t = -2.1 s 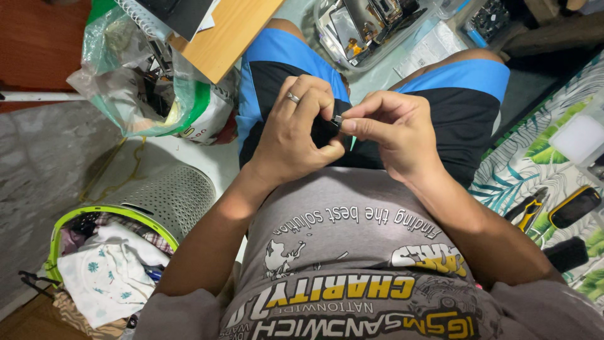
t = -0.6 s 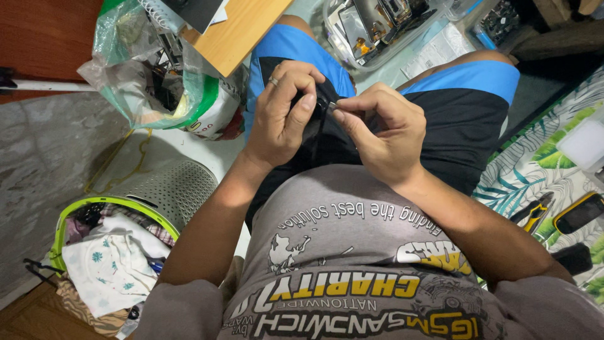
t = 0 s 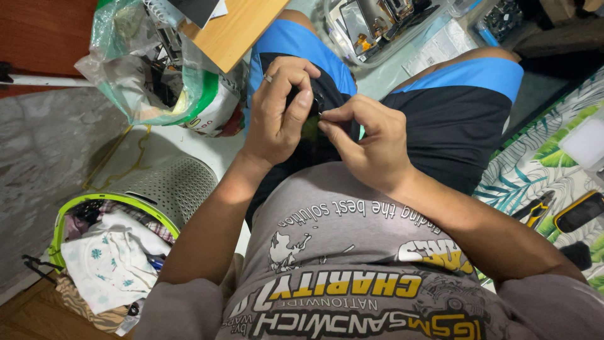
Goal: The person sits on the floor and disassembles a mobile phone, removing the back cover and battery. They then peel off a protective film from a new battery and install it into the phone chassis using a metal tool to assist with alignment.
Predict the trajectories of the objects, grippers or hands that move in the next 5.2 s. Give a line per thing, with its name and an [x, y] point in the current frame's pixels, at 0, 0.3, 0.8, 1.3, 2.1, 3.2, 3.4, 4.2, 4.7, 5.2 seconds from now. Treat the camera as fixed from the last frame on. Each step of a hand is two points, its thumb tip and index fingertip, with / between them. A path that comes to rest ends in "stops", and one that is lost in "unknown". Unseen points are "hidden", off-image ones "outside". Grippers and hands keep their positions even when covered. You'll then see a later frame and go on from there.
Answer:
phone display panel with silver back and orange flex cable: [310, 113] [302, 110] [296, 109] [293, 117] [253, 131] [258, 118] [267, 118] [299, 114] [295, 112] [297, 103]
phone mid-frame with blue film: [316, 113] [311, 108] [304, 109] [304, 121] [295, 111] [302, 103] [311, 101] [349, 92] [343, 94] [353, 85]
small razor blade: [321, 115] [326, 114] [314, 132] [314, 140] [320, 124] hidden hidden hidden hidden hidden
left hand: [310, 89]/[305, 89] [327, 103]/[300, 90] [317, 92]/[298, 85] [303, 92]/[295, 79] [241, 92]/[270, 47] [260, 99]/[245, 64] [268, 94]/[256, 63] [292, 66]/[286, 55] [276, 40]/[279, 34] [279, 64]/[291, 62]
right hand: [325, 125]/[332, 118] [327, 121]/[332, 119] [319, 137]/[326, 135] [321, 142]/[326, 140] [320, 128]/[328, 124] unknown

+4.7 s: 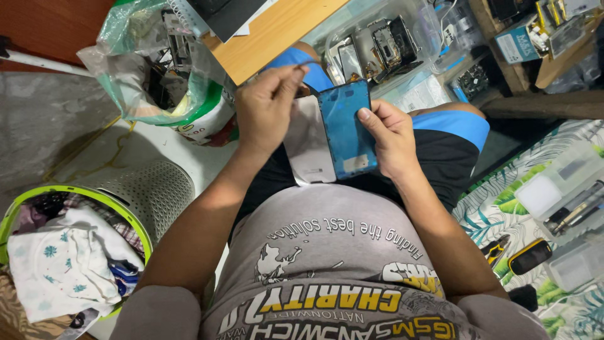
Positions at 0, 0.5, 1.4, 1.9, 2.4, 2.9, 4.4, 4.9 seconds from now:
phone display panel with silver back and orange flex cable: [309, 140] [313, 132] [310, 138] [324, 138] [319, 134] [321, 133] [332, 112] [390, 92]
phone mid-frame with blue film: [348, 129] [359, 123] [422, 94] [399, 92] [404, 91] [391, 92] hidden hidden
left hand: [302, 75]/[306, 70] [303, 97]/[312, 96] [309, 100]/[306, 94] [332, 123]/[323, 93] [323, 119]/[310, 78] [332, 119]/[316, 73] [325, 106]/[321, 72] [373, 129]/[389, 123]
right hand: [362, 111]/[357, 115] [375, 106]/[368, 109] [441, 87]/[431, 95] [406, 98]/[408, 85] [401, 109]/[400, 102] [389, 115]/[384, 111] [378, 98]/[375, 98] [404, 124]/[386, 118]

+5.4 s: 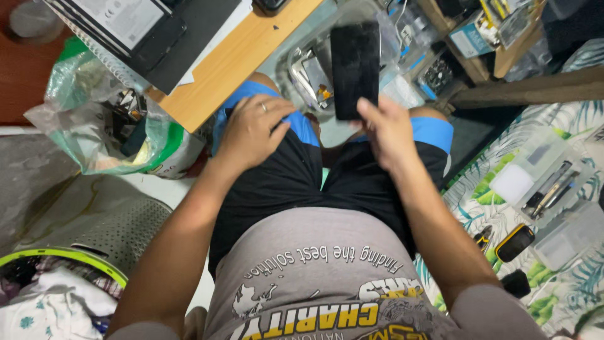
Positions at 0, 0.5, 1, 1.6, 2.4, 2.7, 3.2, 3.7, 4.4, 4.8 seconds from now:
phone display panel with silver back and orange flex cable: [356, 70] [340, 92] [310, 72] stops
opened phone with large white-labelled battery: [127, 21] [127, 21] [127, 21] [127, 21] [127, 21] outside [122, 14] outside outside outside
black phone chassis with battery and flex cables: hidden hidden hidden hidden hidden [84, 13] [84, 13] [84, 13] [88, 20] outside
left hand: [287, 123]/[293, 109] [295, 99]/[295, 95] [293, 100]/[293, 97] [290, 114]/[289, 110] [298, 111]/[292, 85] [296, 114]/[296, 111] [298, 113]/[290, 84] [296, 115]/[296, 112] [293, 120]/[297, 106] [297, 115]/[289, 96]
right hand: [361, 102]/[355, 99] [357, 94]/[362, 94] [349, 80]/[369, 85] [360, 29]/[361, 52] [143, 77]/[159, 25] [165, 22]/[177, 18] [147, 82]/[152, 24] outside [122, 77]/[125, 25] [136, 27]/[136, 3]

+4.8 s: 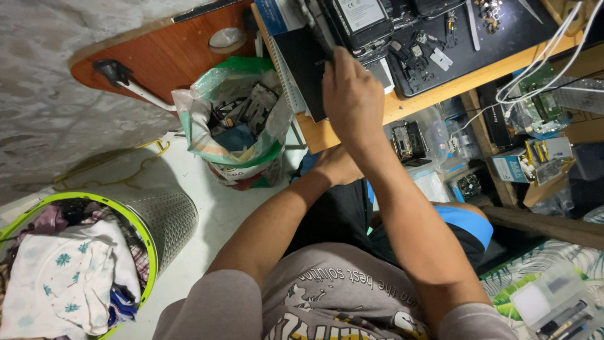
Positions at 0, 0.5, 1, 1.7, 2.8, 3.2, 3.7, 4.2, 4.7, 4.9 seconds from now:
black phone chassis with battery and flex cables: [321, 33] [392, 108] [405, 154] [414, 169] [411, 170] [416, 174] [416, 176] [416, 174] [409, 186] [395, 166]
left hand: [374, 167]/[370, 150] [376, 166]/[371, 165] [392, 133]/[423, 161] [399, 141]/[425, 172] [400, 145]/[426, 174] [403, 148]/[422, 174] [405, 151]/[420, 179] [407, 150]/[423, 178] [396, 168]/[404, 176] [392, 162]/[400, 172]
right hand: [327, 63]/[336, 50] [420, 142]/[409, 138] [393, 200]/[413, 184] [428, 179]/[422, 177] [425, 182]/[423, 177] [423, 181]/[434, 174] [427, 181]/[428, 174] [420, 182]/[431, 178] [412, 191]/[431, 184] [437, 204]/[456, 193]

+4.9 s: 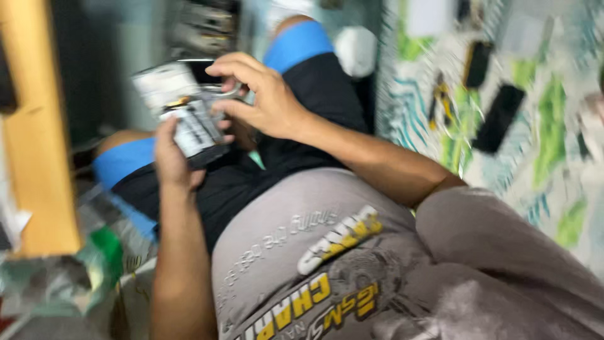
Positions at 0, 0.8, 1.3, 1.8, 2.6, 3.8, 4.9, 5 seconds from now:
black phone chassis with battery and flex cables: [182, 113] [160, 107] [170, 103] [185, 101] [195, 98] [214, 109] [218, 111] [220, 110]
thin metal pry tool: hidden [445, 95] [447, 68] [296, 65] [243, 48] [244, 50] [245, 55] [248, 56]
left hand: [172, 118]/[197, 104] [170, 117]/[159, 95] [184, 113]/[172, 96] [199, 110]/[190, 92] [210, 111]/[200, 93] [218, 114]/[215, 103] stops
right hand: [221, 108]/[214, 76] [440, 99]/[442, 95] [438, 97]/[440, 87] [265, 83]/[266, 74] [213, 68]/[217, 60] [225, 73]/[228, 73] [224, 78]/[230, 77] [229, 79]/[235, 83]

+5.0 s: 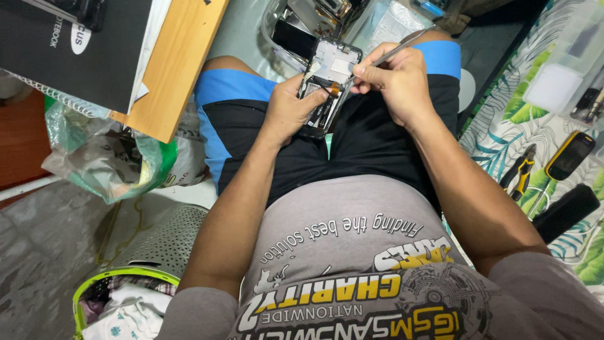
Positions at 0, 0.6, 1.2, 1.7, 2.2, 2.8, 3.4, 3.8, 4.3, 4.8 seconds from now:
black phone chassis with battery and flex cables: [327, 88] [283, 61] [263, 89] [253, 75] [263, 75] [253, 91] [253, 91] [281, 95] [294, 88] [293, 84]
thin metal pry tool: [389, 54] hidden hidden hidden hidden hidden [362, 90] [410, 66] [410, 45] [367, 72]
left hand: [326, 91]/[328, 83] [285, 71]/[289, 64] [268, 92]/[263, 86] [258, 86]/[253, 80] [269, 84]/[263, 76] [255, 97]/[252, 89] [255, 100]/[254, 89] [283, 98]/[282, 90] [291, 90]/[310, 77] [290, 84]/[314, 69]

